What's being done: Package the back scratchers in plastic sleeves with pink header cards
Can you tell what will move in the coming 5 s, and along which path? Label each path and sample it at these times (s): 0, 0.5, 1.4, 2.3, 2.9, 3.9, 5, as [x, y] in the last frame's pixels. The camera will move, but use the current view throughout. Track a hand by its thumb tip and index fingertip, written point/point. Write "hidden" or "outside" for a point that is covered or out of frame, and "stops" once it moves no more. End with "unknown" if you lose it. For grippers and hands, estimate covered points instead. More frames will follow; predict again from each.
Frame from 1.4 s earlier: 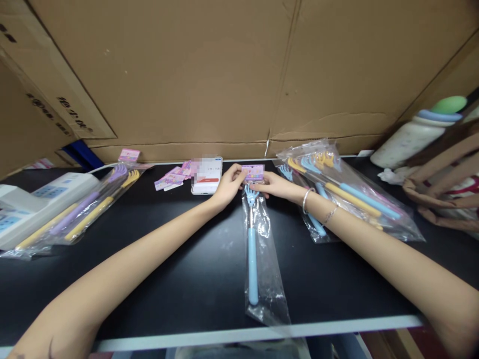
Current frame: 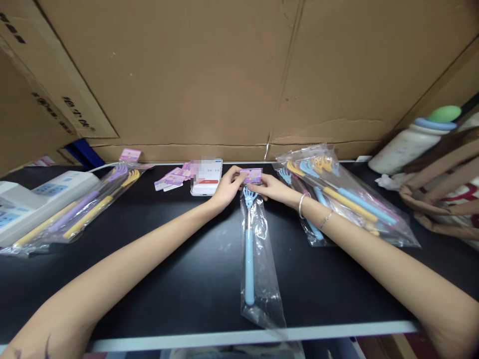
long blue back scratcher in clear sleeve: [250, 246] [250, 247] [250, 247] [248, 251] [251, 259] [253, 263] [257, 261]
pink header card: [251, 177] [251, 177] [251, 177] [249, 179] [249, 186] [251, 191] [245, 193]
left hand: [246, 173]/[245, 176] [246, 174]/[245, 176] [246, 175]/[246, 176] [246, 176]/[247, 176] [248, 181]/[250, 176] [247, 185]/[248, 187] [289, 286]/[295, 289]
right hand: [246, 188]/[245, 186] [245, 189]/[244, 186] [246, 188]/[246, 189] [246, 190]/[245, 187] [251, 178]/[253, 176] [255, 186]/[253, 185] [255, 186]/[253, 186]

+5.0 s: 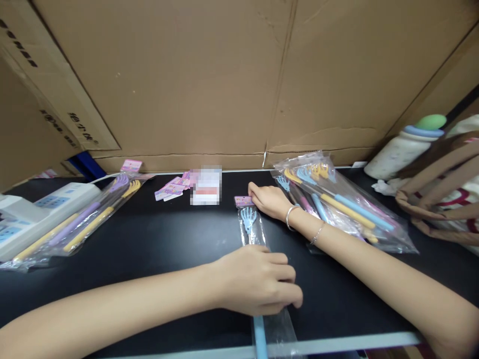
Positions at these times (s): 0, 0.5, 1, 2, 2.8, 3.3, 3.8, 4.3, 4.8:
long blue back scratcher in clear sleeve: [257, 271] [237, 271] stops
left hand: [289, 297]/[294, 299] [239, 247]/[248, 242] [237, 243]/[247, 241] stops

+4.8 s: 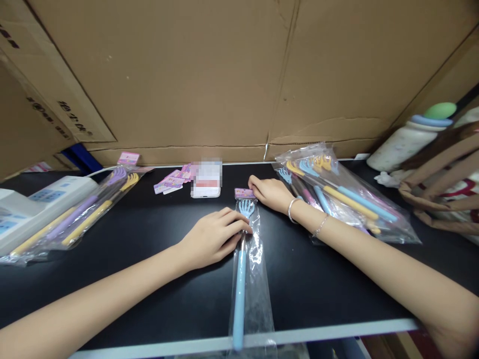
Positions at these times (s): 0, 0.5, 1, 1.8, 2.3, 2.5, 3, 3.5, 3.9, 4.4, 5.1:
long blue back scratcher in clear sleeve: [242, 264] [242, 265] [242, 265] [249, 259] [250, 251] [250, 251] [253, 252] [255, 254] [257, 256] [243, 252] [67, 207]
pink header card: [245, 193] [245, 193] [245, 193] [244, 189] [241, 185] [241, 185] [242, 186] [243, 187] [244, 186] [245, 184] [103, 145]
left hand: [239, 236]/[250, 233] [239, 235]/[250, 234] [239, 234]/[250, 234] [240, 234]/[254, 227] [239, 231]/[244, 208] [238, 231]/[239, 205] [237, 230]/[240, 207] [237, 230]/[242, 208] [247, 243]/[265, 243] [239, 249]/[247, 254] [53, 214]/[86, 197]

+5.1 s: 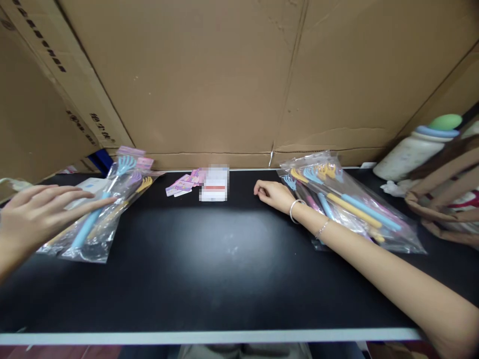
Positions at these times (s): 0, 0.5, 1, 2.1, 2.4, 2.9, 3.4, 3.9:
long blue back scratcher in clear sleeve: [100, 204] [121, 203] stops
pink header card: [130, 153] [130, 160] [128, 164] stops
left hand: [84, 210]/[112, 197] [95, 203]/[117, 203] [111, 197]/[123, 194] [235, 217]/[245, 219] [234, 217]/[246, 219] [234, 217]/[245, 219] [237, 218]/[246, 219] [201, 178]/[205, 171]
right hand: [261, 195]/[257, 195] [260, 195]/[256, 194] [261, 194]/[255, 196] [260, 195]/[255, 196] [261, 200]/[256, 198] [313, 174]/[310, 169] [323, 183]/[323, 178] unknown

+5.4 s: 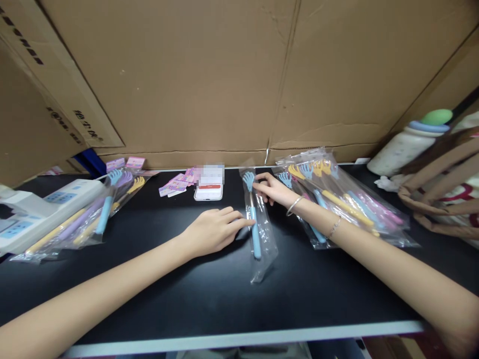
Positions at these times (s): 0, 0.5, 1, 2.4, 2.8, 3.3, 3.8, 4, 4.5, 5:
right hand: [252, 185]/[254, 181] [257, 195]/[255, 189] stops

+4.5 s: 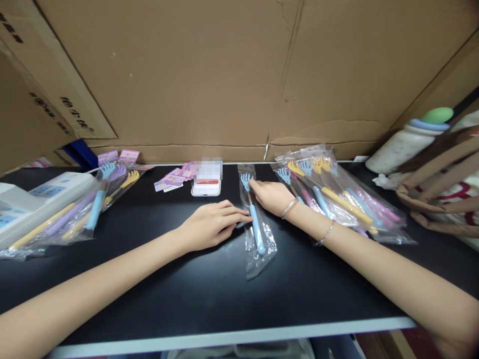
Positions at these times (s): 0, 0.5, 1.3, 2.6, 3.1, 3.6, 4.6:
right hand: [256, 192]/[252, 186] [256, 191]/[252, 187] [255, 191]/[251, 186] [244, 201]/[245, 200] [243, 197]/[244, 197] [244, 197]/[241, 196] [248, 204]/[240, 202]

